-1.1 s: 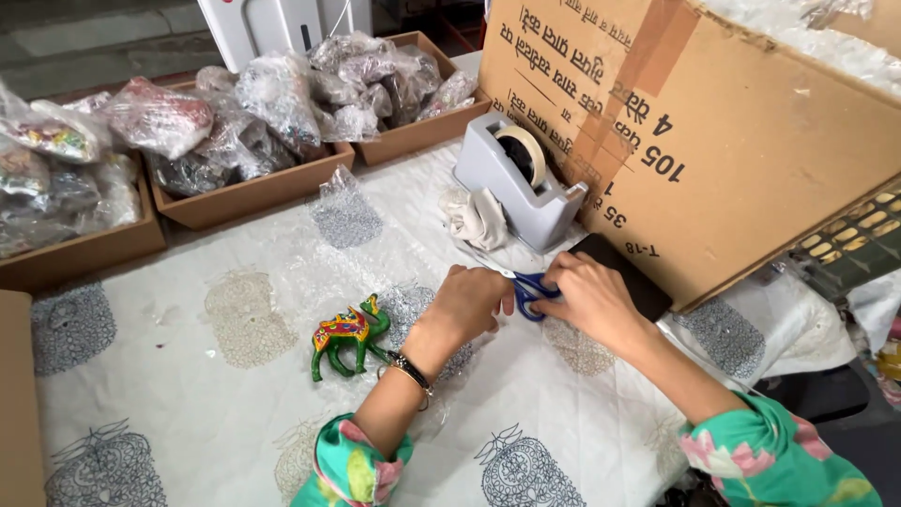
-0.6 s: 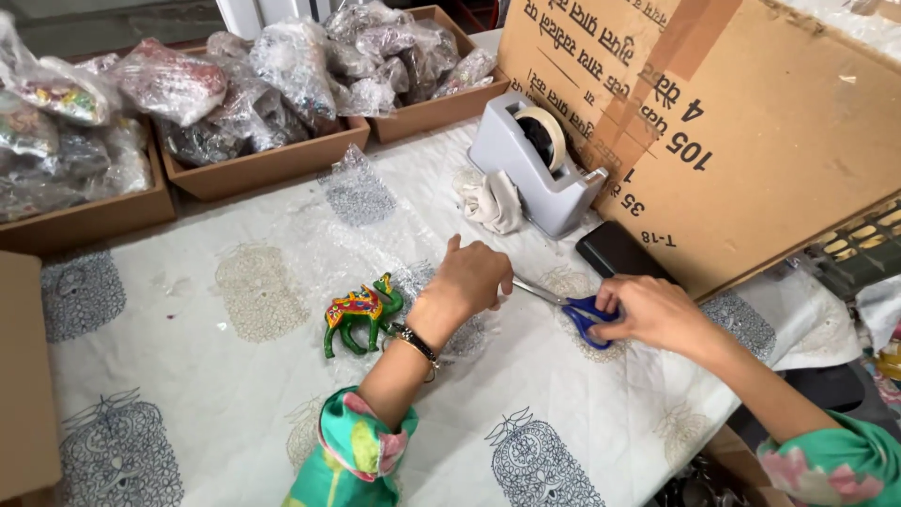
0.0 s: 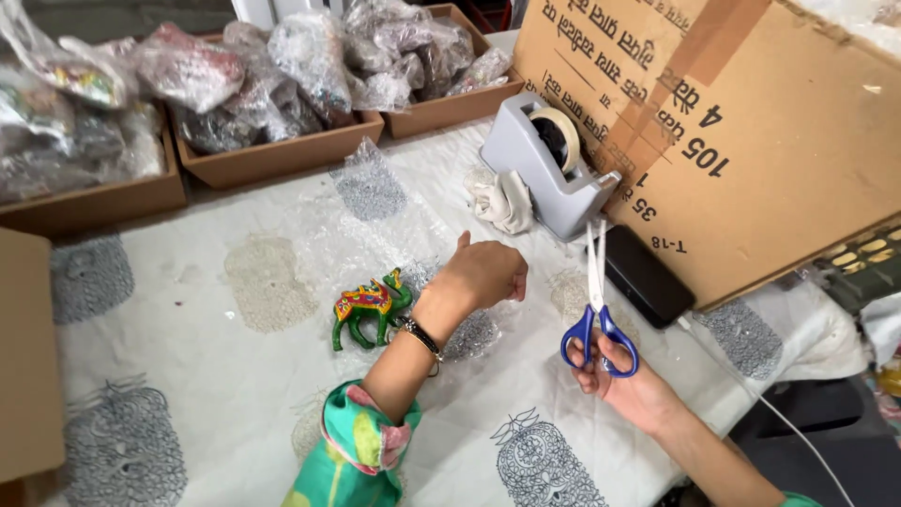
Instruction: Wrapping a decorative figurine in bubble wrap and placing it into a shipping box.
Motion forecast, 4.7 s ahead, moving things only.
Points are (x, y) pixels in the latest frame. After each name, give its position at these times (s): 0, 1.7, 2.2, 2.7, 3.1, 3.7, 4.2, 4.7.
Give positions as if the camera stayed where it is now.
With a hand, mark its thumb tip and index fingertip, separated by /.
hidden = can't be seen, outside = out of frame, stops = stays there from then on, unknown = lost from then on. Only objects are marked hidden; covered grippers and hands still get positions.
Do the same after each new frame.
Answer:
blue-handled scissors: (597, 313) (549, 288) (541, 287) (551, 273) (546, 277) (582, 340) (544, 330) (538, 320)
right hand: (604, 341)/(581, 346) (518, 316)/(537, 290) (514, 314)/(534, 293) (528, 306)/(542, 284) (532, 310)/(543, 288) (594, 377)/(604, 370) (550, 362)/(570, 359) (544, 350)/(568, 350)

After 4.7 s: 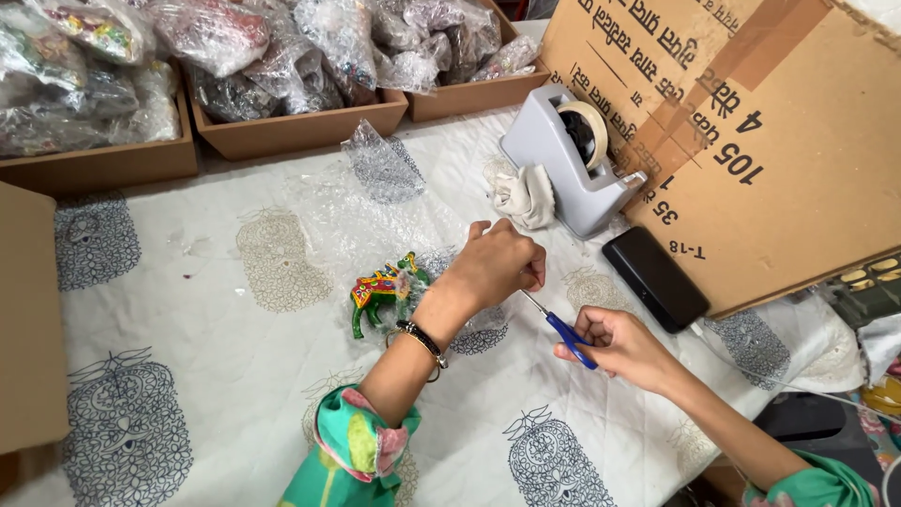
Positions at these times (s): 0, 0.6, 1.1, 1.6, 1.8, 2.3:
blue-handled scissors: (553, 320) (549, 320) (550, 317) (534, 300) (536, 298) (518, 287)
left hand: (531, 289)/(533, 285) (540, 261)/(536, 242) (510, 265)/(511, 260) (515, 263)/(515, 259) (518, 263)/(519, 257) (528, 275)/(530, 267)
right hand: (558, 351)/(581, 352) (557, 353)/(580, 353) (556, 353)/(580, 349) (537, 332)/(563, 330) (540, 333)/(563, 328) (525, 314)/(533, 296)

